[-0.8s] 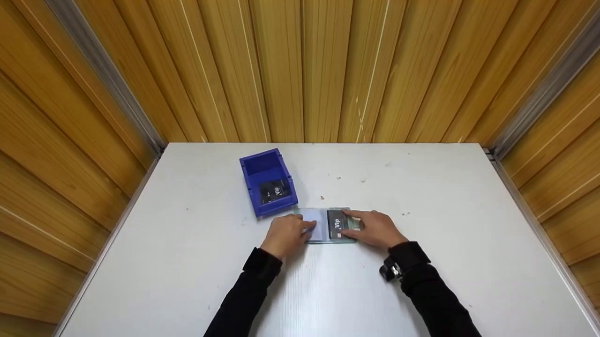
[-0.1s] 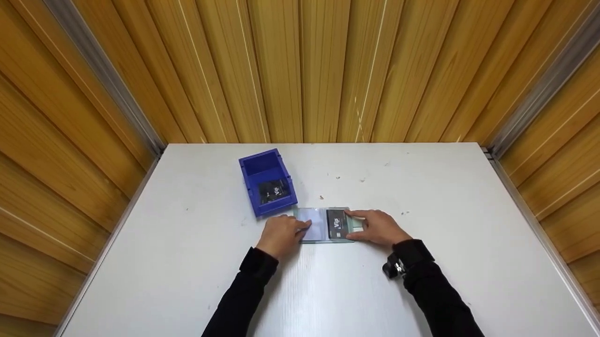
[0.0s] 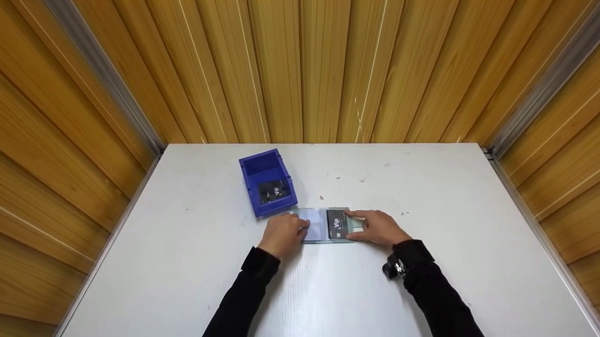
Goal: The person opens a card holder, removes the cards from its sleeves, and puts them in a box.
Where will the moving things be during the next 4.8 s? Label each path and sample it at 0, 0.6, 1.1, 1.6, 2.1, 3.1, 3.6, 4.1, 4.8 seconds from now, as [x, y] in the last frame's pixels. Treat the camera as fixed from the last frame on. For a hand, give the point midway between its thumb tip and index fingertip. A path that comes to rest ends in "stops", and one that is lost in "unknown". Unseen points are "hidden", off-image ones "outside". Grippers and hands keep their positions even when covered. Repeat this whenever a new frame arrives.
black VIP card: [337, 224] [338, 224] [337, 224] [338, 224] [330, 223] [276, 178] [275, 186] stops
left hand: [314, 230] [332, 221] [332, 223] [334, 229] [325, 226] [275, 182] [268, 186] [269, 189] [274, 184]

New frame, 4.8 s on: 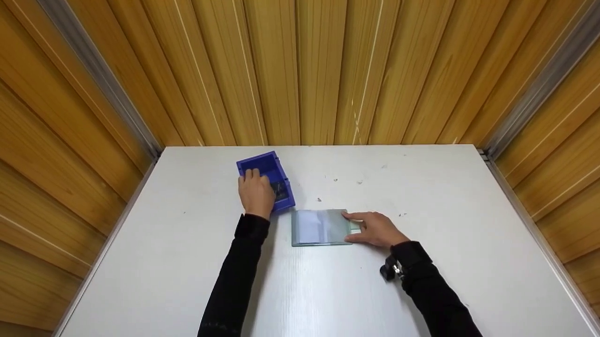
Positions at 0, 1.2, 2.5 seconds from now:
left hand: [271, 186] [319, 210] [314, 229]

